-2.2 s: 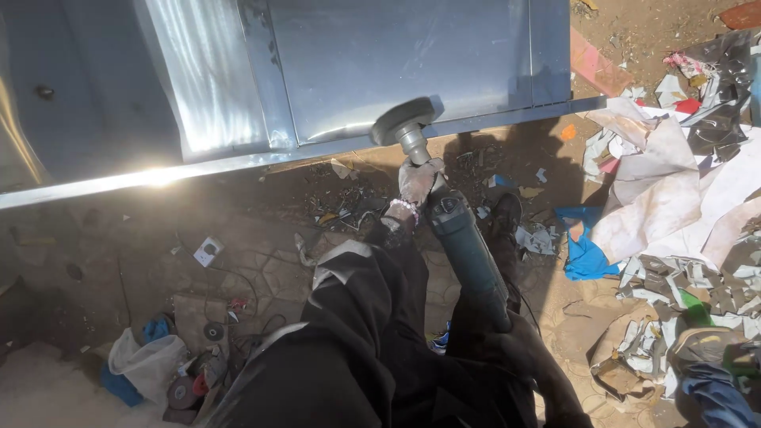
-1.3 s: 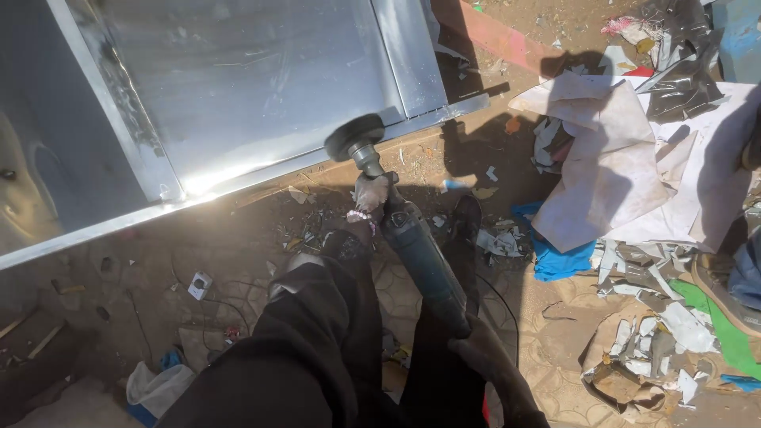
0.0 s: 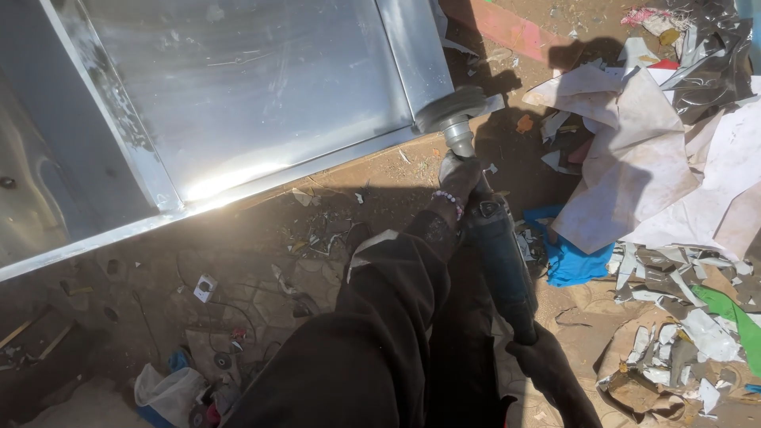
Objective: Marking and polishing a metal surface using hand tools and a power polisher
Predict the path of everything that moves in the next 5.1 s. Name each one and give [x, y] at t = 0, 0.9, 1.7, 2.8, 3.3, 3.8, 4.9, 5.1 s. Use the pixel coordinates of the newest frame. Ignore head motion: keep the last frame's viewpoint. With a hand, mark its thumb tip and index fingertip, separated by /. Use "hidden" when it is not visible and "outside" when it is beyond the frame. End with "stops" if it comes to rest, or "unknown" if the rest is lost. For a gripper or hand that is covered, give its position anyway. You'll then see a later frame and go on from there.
teal power polisher with grey wheel: [489, 221] [444, 229] [235, 295] [187, 311] [228, 299] [171, 314] [122, 343] [125, 332]
left hand: [486, 164]/[469, 158] [429, 175]/[419, 174] [215, 241]/[216, 234] [180, 251]/[178, 247] [228, 240]/[227, 231] [172, 254]/[173, 248] [138, 272]/[137, 268] [130, 277]/[134, 268]
right hand: [511, 352]/[516, 344] [487, 362]/[488, 351] [274, 418]/[285, 410] outside/[226, 422] outside outside outside outside

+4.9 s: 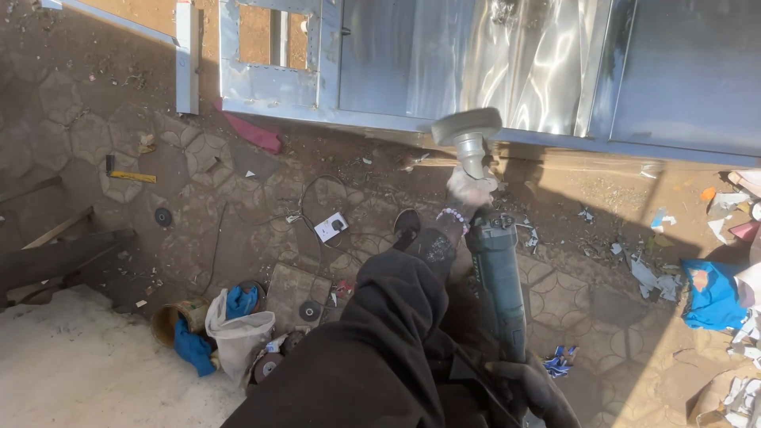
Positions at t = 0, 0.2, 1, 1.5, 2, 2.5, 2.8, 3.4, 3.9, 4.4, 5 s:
teal power polisher with grey wheel: [492, 240] [510, 231] [366, 206] [313, 199] [369, 210] [360, 207] [311, 193] [404, 213] [344, 203] [384, 206] [329, 196]
left hand: [494, 178]/[475, 175] [507, 180]/[492, 173] [344, 149]/[332, 146] [284, 137]/[271, 143] [349, 159]/[345, 165] [332, 144]/[329, 148] [281, 127]/[275, 133] [382, 147]/[378, 152] [319, 140]/[310, 146] [361, 140]/[352, 137] [296, 130]/[285, 138]
right hand: [488, 367]/[497, 368] [497, 362]/[514, 369] [424, 326]/[427, 313] [377, 309]/[385, 297] [420, 335]/[426, 322] [418, 328]/[425, 317] [381, 304]/[392, 301] [446, 337]/[452, 330] [406, 321]/[423, 321] [434, 329]/[453, 325] [404, 304]/[414, 299]

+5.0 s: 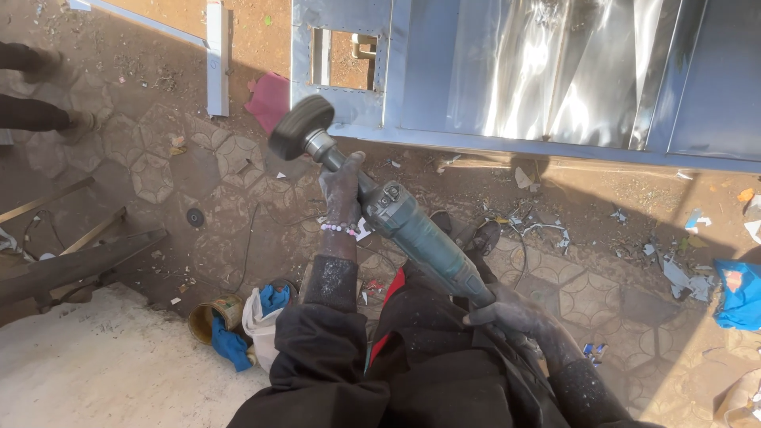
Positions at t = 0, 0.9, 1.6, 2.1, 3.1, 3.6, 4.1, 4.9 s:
teal power polisher with grey wheel: [392, 214] [463, 235] [566, 266] [600, 267] [594, 253] [661, 261] [524, 237] [645, 271]
left hand: [363, 151]/[348, 157] [452, 177]/[431, 175] [563, 206]/[545, 202] [584, 203]/[556, 198] [572, 195]/[558, 190] [652, 209]/[636, 205] [502, 176]/[478, 172] [630, 217]/[608, 209]
right hand: [467, 318]/[475, 313] [508, 365]/[511, 360] [566, 384]/[583, 393] [643, 377]/[637, 372] [641, 370]/[645, 376] [660, 377]/[660, 380] [572, 357]/[579, 358] [659, 382]/[676, 388]

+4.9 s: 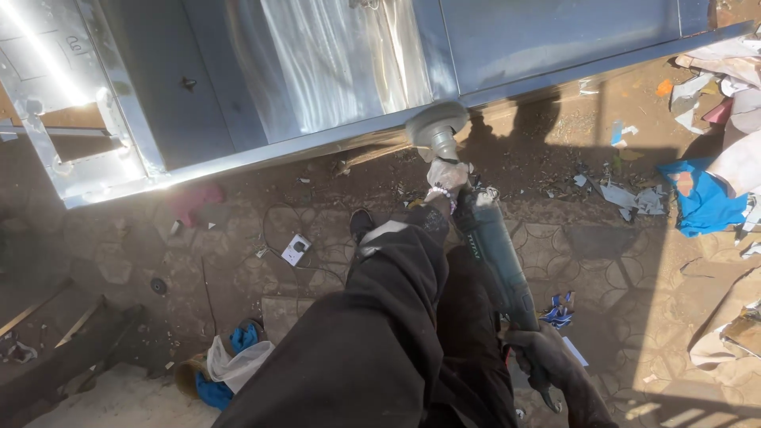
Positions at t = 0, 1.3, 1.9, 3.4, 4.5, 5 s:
teal power polisher with grey wheel: [482, 221] [469, 193] [455, 193] [459, 209] [339, 235] [225, 240]
left hand: [468, 168]/[451, 165] [458, 139]/[435, 135] [442, 144]/[426, 140] [446, 160]/[427, 157] [319, 181]/[303, 183] [189, 195]/[185, 201]
right hand: [502, 338]/[518, 340] [491, 303]/[504, 304] [482, 304]/[492, 306] [490, 321]/[495, 321] [392, 341]/[402, 339] [302, 333]/[319, 325]

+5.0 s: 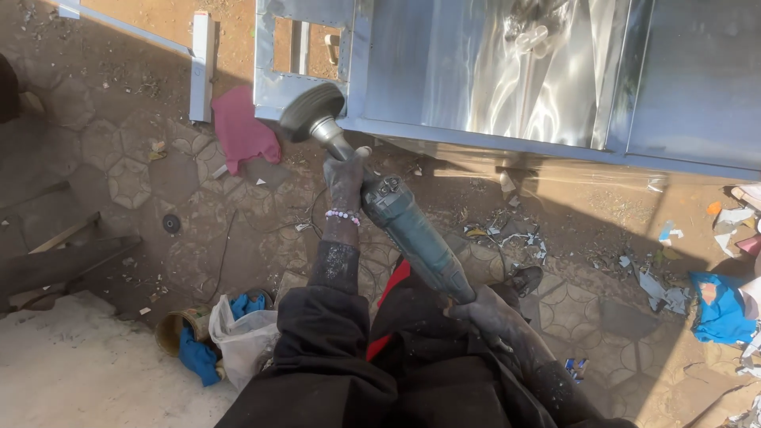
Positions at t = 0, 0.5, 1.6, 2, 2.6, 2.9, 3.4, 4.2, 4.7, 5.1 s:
teal power polisher with grey wheel: [389, 204] [363, 191] [404, 207] [331, 183] [419, 207] [358, 190] [396, 203] [349, 193] [442, 215] [363, 182]
left hand: [371, 150]/[346, 153] [341, 135]/[318, 138] [377, 154]/[363, 149] [304, 130]/[285, 133] [387, 148]/[366, 148] [322, 136]/[313, 139] [365, 147]/[354, 149] [322, 140]/[305, 143] [419, 170]/[404, 156] [333, 131]/[323, 131]
right hand: [444, 317]/[455, 315] [424, 297]/[435, 291] [456, 317]/[459, 303] [408, 280]/[417, 278] [470, 326]/[485, 318] [433, 296]/[438, 295] [460, 313]/[465, 310] [414, 300]/[424, 298] [485, 339]/[489, 334] [433, 293]/[441, 288]

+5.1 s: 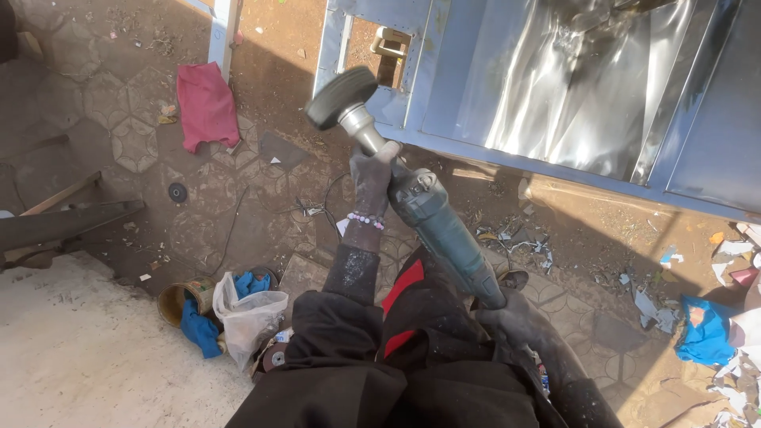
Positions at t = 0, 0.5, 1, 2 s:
teal power polisher with grey wheel: [420, 200] [445, 212] [468, 200] [469, 234]
left hand: [399, 146]/[384, 141] [427, 154]/[408, 153] [451, 143]/[438, 141] [453, 176]/[436, 172]
right hand: [476, 317]/[482, 312] [496, 328]/[502, 325] [498, 323]/[513, 325] [501, 350]/[505, 345]

